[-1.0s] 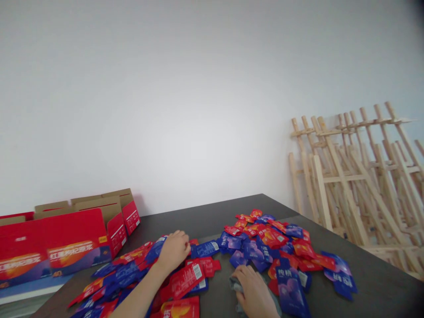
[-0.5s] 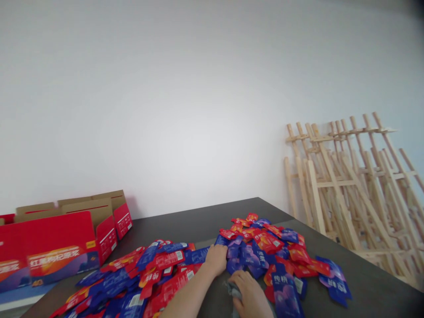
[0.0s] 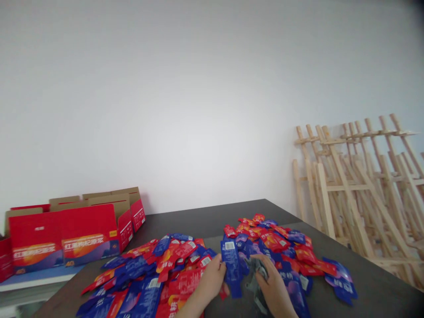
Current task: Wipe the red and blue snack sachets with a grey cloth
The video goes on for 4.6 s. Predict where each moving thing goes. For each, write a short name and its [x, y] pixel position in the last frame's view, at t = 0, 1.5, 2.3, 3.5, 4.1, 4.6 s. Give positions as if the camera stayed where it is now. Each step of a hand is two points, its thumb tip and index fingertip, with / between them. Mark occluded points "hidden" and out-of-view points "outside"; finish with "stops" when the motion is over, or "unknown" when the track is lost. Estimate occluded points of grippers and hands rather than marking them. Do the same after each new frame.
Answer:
grey cloth: [257, 281] [256, 277] [263, 273] [247, 285] [247, 279] [248, 282]
blue snack sachet: [231, 263] [235, 276] [236, 268] [162, 242] stops
left hand: [225, 262]/[229, 263] [231, 279]/[233, 273] [222, 274]/[230, 276] [175, 249]/[181, 249] [233, 236]/[228, 230] [232, 244]/[233, 244]
right hand: [258, 274]/[249, 260] [259, 268]/[254, 260] [265, 263]/[261, 258] [254, 284]/[246, 269] [254, 286]/[246, 272] [254, 284]/[248, 275]

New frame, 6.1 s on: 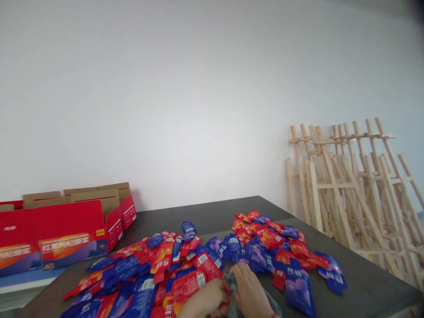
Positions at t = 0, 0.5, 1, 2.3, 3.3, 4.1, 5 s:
grey cloth: [233, 293] [249, 280] [229, 283] [233, 283] [256, 279] [255, 289] [249, 290]
red snack sachet: [224, 288] [228, 260] [220, 283] [191, 239] stops
blue snack sachet: [215, 246] [215, 246] [215, 246] [213, 243] [238, 287] [235, 275] [231, 273]
left hand: [229, 306]/[231, 308] [221, 273]/[223, 282] [213, 276]/[225, 274] [224, 248]/[224, 248] [231, 295]/[234, 297] [228, 281]/[228, 284] [219, 277]/[226, 273]
right hand: [237, 292]/[229, 282] [251, 262]/[247, 258] [236, 280]/[228, 267] [241, 280]/[234, 272] [259, 269]/[251, 257] [257, 272]/[252, 265] [252, 277]/[247, 265]

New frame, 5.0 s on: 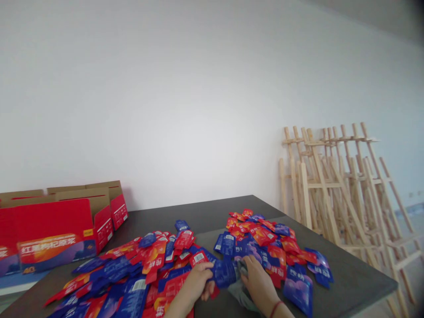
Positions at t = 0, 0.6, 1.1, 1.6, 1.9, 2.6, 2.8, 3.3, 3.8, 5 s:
grey cloth: [242, 288] [231, 286] [236, 286] [236, 286] [235, 279] [247, 278] [249, 287] [248, 276] [234, 290] [233, 283]
blue snack sachet: [225, 271] [221, 279] [197, 252] [196, 247] [208, 240] stops
blue snack sachet: [228, 245] [228, 245] [228, 245] [228, 245] [228, 244] [229, 289] [214, 284] [223, 276] [222, 281] [175, 246]
left hand: [213, 275]/[220, 271] [213, 278]/[224, 279] [188, 248]/[197, 244] [184, 254]/[189, 251] [226, 259]/[229, 250] [220, 280]/[222, 280] [223, 279]/[226, 283] [212, 275]/[214, 271] [222, 276]/[227, 280] [168, 253]/[173, 254]
right hand: [245, 275]/[240, 263] [234, 284]/[225, 274] [240, 285]/[233, 267] [239, 285]/[232, 269] [240, 283]/[233, 272] [244, 267]/[238, 257] [229, 301]/[216, 279] [246, 271]/[239, 259] [238, 293]/[224, 272] [239, 288]/[229, 274]

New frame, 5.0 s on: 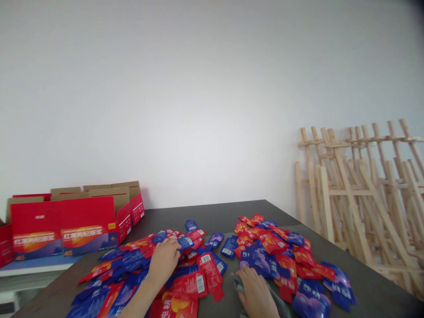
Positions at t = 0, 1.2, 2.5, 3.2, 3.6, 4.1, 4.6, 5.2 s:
grey cloth: [239, 288] [244, 282] [249, 291] [234, 285] [263, 279] [243, 282] [247, 280] [253, 292]
blue snack sachet: [230, 247] [230, 254] [232, 281] [237, 274] [240, 269] [237, 290] [184, 241] [185, 249]
left hand: [176, 250]/[181, 252] [219, 253]/[222, 253] [225, 280]/[229, 274] unknown
right hand: [245, 294]/[235, 278] [243, 284]/[240, 263] [256, 296]/[246, 277] [241, 294]/[231, 272] [260, 260]/[257, 255] [249, 285]/[241, 271] [250, 283]/[250, 259] [255, 296]/[245, 293]

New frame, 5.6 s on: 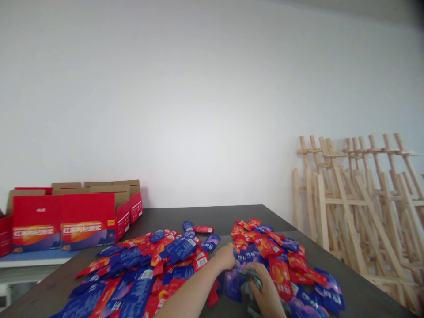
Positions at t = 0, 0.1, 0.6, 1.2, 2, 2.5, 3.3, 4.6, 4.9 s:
grey cloth: [250, 289] [253, 286] [239, 290] [235, 289] [260, 279] [243, 288] [247, 294] [248, 299] [252, 287]
blue snack sachet: [233, 279] [228, 277] [224, 279] [226, 280] [229, 280] [235, 284] [185, 265] [182, 270] [182, 270]
blue snack sachet: hidden hidden hidden hidden hidden [247, 258] [247, 258] [236, 271] [229, 278]
left hand: [236, 262]/[238, 254] [229, 252]/[230, 250] [210, 270]/[212, 259] unknown
right hand: [252, 281]/[245, 271] [254, 276]/[248, 266] [243, 279]/[235, 265] [240, 290]/[231, 274] [256, 256]/[254, 253] [245, 281]/[239, 273] [247, 289]/[242, 283] [247, 297]/[243, 292] [252, 269]/[248, 263]

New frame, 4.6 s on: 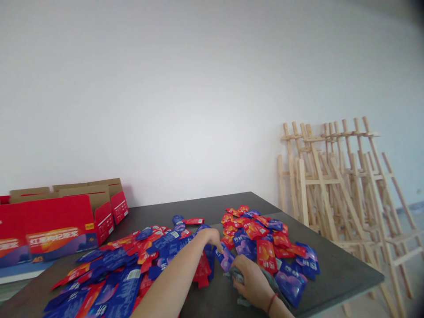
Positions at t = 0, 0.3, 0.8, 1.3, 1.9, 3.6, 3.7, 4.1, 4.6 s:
grey cloth: [237, 281] [241, 269] [239, 281] [248, 288] [248, 266] [238, 277] [238, 277] [241, 269] [244, 273]
blue snack sachet: [225, 257] [218, 265] [222, 285] [216, 286] [223, 279] [177, 264] stops
red snack sachet: [228, 241] [228, 241] [228, 241] [228, 241] [228, 241] hidden [228, 238] [220, 246] [222, 265]
left hand: [224, 254]/[222, 243] [215, 256]/[214, 265] [223, 284]/[223, 284] [222, 284]/[222, 284] [204, 273]/[214, 274] unknown
right hand: [237, 279]/[232, 275] [240, 253]/[236, 248] [244, 270]/[236, 261] [227, 285]/[218, 274] [247, 249]/[243, 247] [242, 275]/[235, 263] [242, 276]/[235, 263] [232, 259]/[230, 254] [237, 257]/[235, 254]

